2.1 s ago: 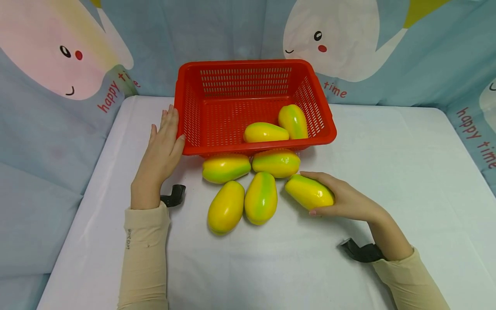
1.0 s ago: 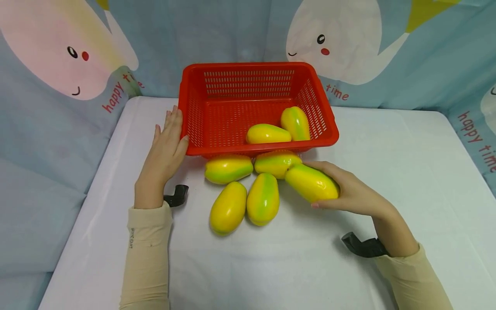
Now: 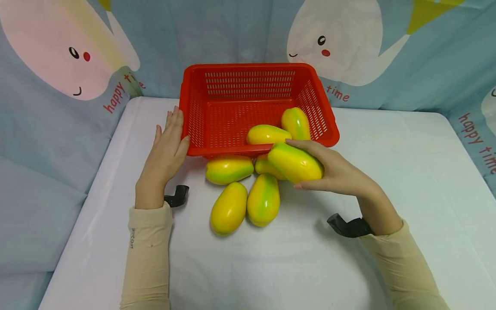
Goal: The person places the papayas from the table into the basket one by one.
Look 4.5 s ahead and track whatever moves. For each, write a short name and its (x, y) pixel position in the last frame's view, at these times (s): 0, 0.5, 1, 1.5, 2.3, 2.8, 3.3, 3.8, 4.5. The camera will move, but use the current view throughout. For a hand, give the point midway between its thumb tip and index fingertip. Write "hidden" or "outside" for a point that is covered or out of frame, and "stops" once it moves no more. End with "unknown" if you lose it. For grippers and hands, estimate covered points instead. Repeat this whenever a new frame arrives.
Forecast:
yellow-green papaya: (295, 164) (286, 158) (276, 145) (266, 135) (243, 120) (237, 120) (234, 124) (231, 127) (231, 132)
right hand: (287, 166) (278, 158) (269, 144) (260, 131) (235, 109) (228, 110) (222, 117) (219, 123) (220, 128)

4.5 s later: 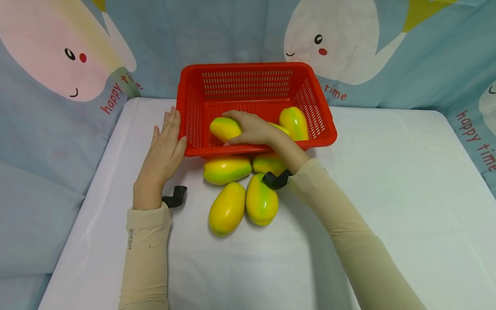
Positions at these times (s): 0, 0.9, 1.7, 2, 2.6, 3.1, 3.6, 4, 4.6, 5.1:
yellow-green papaya: (273, 165) (273, 165) (273, 165) (273, 165) (273, 165) (273, 165) (273, 165) (273, 165) (273, 165) (283, 172)
right hand: (217, 128) (219, 127) (252, 127) (272, 140) (294, 161) (297, 165) (291, 168) (286, 169) (283, 168) (285, 173)

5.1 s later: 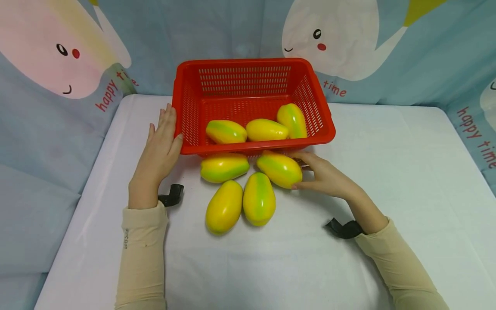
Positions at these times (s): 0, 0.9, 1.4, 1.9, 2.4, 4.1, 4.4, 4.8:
yellow-green papaya: (280, 171) (281, 174) (287, 180) (292, 178) (307, 172) (302, 121) (295, 111) (289, 102)
right hand: (283, 171) (284, 177) (285, 183) (289, 180) (304, 175) (303, 121) (295, 109) (288, 99)

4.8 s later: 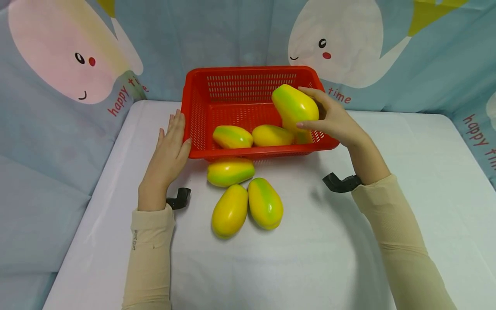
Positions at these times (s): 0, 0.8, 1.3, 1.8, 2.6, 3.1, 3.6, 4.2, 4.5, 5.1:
yellow-green papaya: (295, 108) (280, 106) (274, 106) (266, 106) (267, 109) stops
right hand: (294, 105) (277, 101) (268, 102) (260, 103) (260, 105) (260, 106) (263, 103) (266, 99) (273, 102) (285, 123)

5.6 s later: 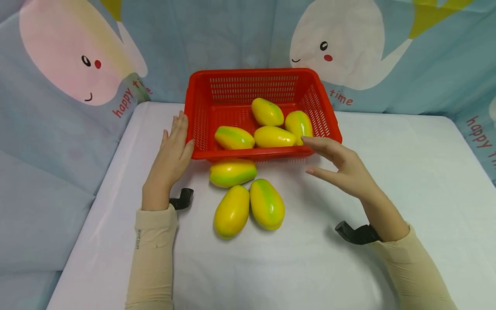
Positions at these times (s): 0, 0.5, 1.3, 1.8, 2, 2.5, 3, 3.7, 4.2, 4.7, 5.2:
yellow-green papaya: (267, 205) (267, 205) (267, 205) (267, 205) (268, 205) (271, 203) (272, 202) (273, 201) (275, 200) (276, 199) (281, 194)
right hand: (303, 157) (297, 193) (276, 207) (268, 215) (268, 213) (271, 211) (272, 208) (273, 207) (276, 204) (277, 203) (284, 199)

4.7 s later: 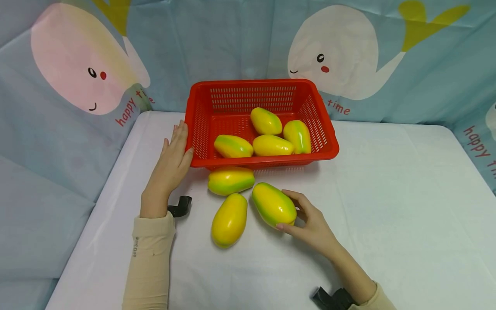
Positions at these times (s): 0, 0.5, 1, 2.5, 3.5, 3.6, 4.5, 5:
yellow-green papaya: (274, 206) (278, 201) (286, 188) (278, 154) (259, 128) (259, 128) (250, 123) (251, 125)
right hand: (274, 210) (281, 206) (288, 195) (281, 158) (260, 128) (259, 127) (247, 118) (246, 120)

